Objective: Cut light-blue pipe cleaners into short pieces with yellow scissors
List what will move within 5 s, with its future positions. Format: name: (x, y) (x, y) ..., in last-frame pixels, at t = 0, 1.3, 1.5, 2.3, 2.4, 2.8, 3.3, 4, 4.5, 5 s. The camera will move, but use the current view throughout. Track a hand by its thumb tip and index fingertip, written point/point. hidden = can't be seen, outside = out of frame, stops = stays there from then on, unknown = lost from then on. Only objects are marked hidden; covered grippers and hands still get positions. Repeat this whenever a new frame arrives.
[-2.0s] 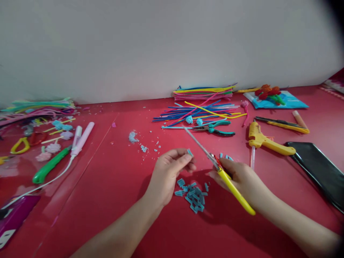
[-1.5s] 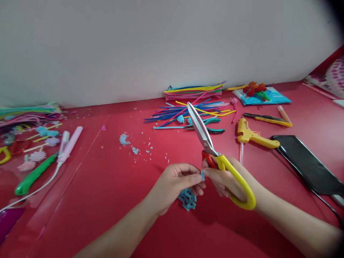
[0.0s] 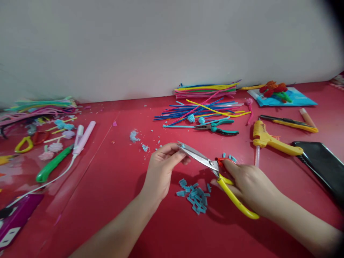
yellow and red handled scissors: (216, 167) (229, 152) (230, 157) (217, 164) (216, 164) (215, 165) (216, 166) (221, 164) (223, 165) (225, 163)
short light-blue pipe cleaner piece: (182, 147) (214, 177) (218, 181) (184, 148) (183, 147) (182, 146) (182, 146) (190, 151) (217, 182) hidden
left hand: (185, 154)/(187, 152) (215, 180)/(216, 187) (217, 183)/(218, 188) (187, 154)/(187, 154) (185, 153)/(186, 153) (184, 153)/(186, 152) (184, 153)/(186, 151) (191, 156)/(193, 156) (219, 186)/(219, 188) (219, 184)/(219, 184)
right hand: (218, 180)/(228, 178) (218, 173)/(220, 181) (220, 177)/(225, 185) (219, 179)/(226, 171) (219, 179)/(226, 171) (218, 180)/(227, 174) (218, 179)/(229, 177) (218, 174)/(228, 176) (218, 178)/(225, 179) (220, 180)/(225, 182)

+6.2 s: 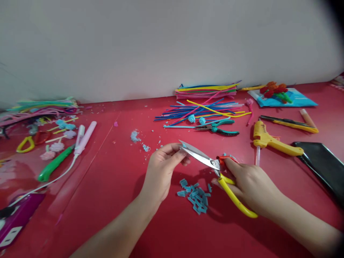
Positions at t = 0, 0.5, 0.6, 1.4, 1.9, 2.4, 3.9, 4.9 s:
yellow and red handled scissors: (216, 166) (217, 166) (217, 166) (232, 156) (227, 160) (216, 164) stops
short light-blue pipe cleaner piece: (183, 145) (183, 145) (183, 145) (216, 176) (218, 178) (184, 150) (182, 146) (180, 145)
left hand: (186, 153)/(188, 152) (186, 153)/(188, 152) (186, 152)/(188, 152) (218, 181)/(218, 183) (223, 183)/(220, 183) (190, 157)/(190, 157) (183, 152)/(185, 151) (182, 152)/(184, 150)
right hand: (219, 179)/(225, 171) (218, 179)/(228, 176) (218, 179)/(228, 176) (220, 174)/(219, 175) (221, 176)/(227, 180) (218, 179)/(226, 171) (219, 180)/(229, 178) (218, 180)/(230, 178)

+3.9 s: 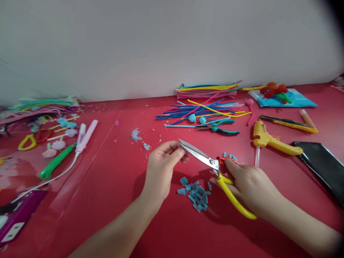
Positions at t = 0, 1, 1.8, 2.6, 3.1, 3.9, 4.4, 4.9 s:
yellow and red handled scissors: (216, 166) (215, 165) (219, 164) (238, 144) (233, 142) (224, 155) (222, 163) (218, 161)
short light-blue pipe cleaner piece: (182, 144) (181, 144) (188, 148) hidden hidden hidden hidden hidden
left hand: (183, 150)/(185, 150) (182, 150)/(184, 148) (189, 153)/(190, 153) (192, 157)/(192, 159) (181, 154)/(181, 155) (209, 183)/(211, 186) (207, 171)/(207, 177) (199, 167)/(204, 173)
right hand: (218, 179)/(229, 177) (217, 179)/(229, 176) (217, 174)/(226, 176) (239, 155)/(244, 160) (242, 155)/(246, 157) (232, 168)/(240, 169) (220, 178)/(224, 181) (218, 176)/(221, 178)

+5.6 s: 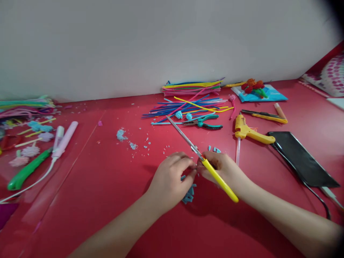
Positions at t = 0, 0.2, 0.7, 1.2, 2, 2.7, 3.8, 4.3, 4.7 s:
yellow and red handled scissors: (201, 157) (202, 157) (206, 157) (200, 160) (200, 160) (200, 159) (206, 152) (200, 158) (200, 160)
short light-blue pipe cleaner piece: (195, 167) (196, 167) (177, 147) (167, 142) (167, 141) (166, 142) (191, 160) (167, 141) (166, 141)
left hand: (192, 171)/(195, 171) (195, 171)/(196, 173) (178, 152)/(177, 150) (168, 148)/(169, 148) (168, 148)/(169, 147) (169, 148)/(169, 146) (191, 164)/(191, 164) (169, 148)/(171, 148) (167, 146)/(169, 146)
right hand: (202, 171)/(206, 172) (201, 170)/(206, 172) (201, 171)/(212, 167) (203, 172)/(209, 166) (203, 172)/(211, 168) (201, 169)/(212, 169) (198, 166)/(204, 169) (202, 172)/(211, 168) (202, 172)/(210, 168)

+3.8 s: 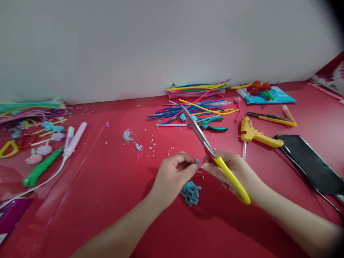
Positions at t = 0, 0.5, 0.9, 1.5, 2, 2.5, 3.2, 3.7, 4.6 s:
yellow and red handled scissors: (212, 154) (205, 161) (205, 162) (205, 162) (205, 160) (218, 146) (211, 157) (204, 160) (204, 161)
short light-blue pipe cleaner piece: (197, 162) (173, 143) (172, 142) (172, 142) (171, 142) (202, 170) (195, 159) (172, 143) (171, 143)
left hand: (197, 166)/(197, 166) (175, 149)/(177, 149) (173, 148)/(175, 148) (173, 148)/(175, 148) (172, 148)/(173, 146) (202, 170)/(204, 175) (196, 165)/(195, 165) (173, 150)/(174, 151) (173, 150)/(173, 150)
right hand: (204, 168)/(210, 171) (207, 174)/(216, 170) (207, 174)/(216, 171) (207, 173)/(216, 171) (208, 172)/(219, 171) (206, 165)/(208, 170) (205, 172)/(213, 172) (206, 174)/(214, 167) (207, 173)/(217, 171)

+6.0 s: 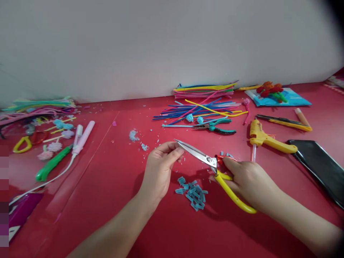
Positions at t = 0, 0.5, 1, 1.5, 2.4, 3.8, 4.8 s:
yellow and red handled scissors: (213, 163) (225, 151) (220, 160) (212, 163) (213, 164) (234, 147) (219, 157)
short light-blue pipe cleaner piece: (180, 145) (212, 173) (204, 165) (180, 145) (180, 146) hidden hidden
left hand: (183, 151)/(183, 149) (212, 175)/(214, 179) (207, 170)/(205, 170) (183, 153)/(184, 152) (183, 153)/(184, 150) (189, 154)/(192, 161) (177, 176)/(179, 181)
right hand: (216, 176)/(228, 175) (215, 169)/(217, 175) (213, 175)/(222, 176) (215, 177)/(225, 173) (215, 177)/(228, 175) (234, 156)/(240, 161) (223, 168)/(232, 168)

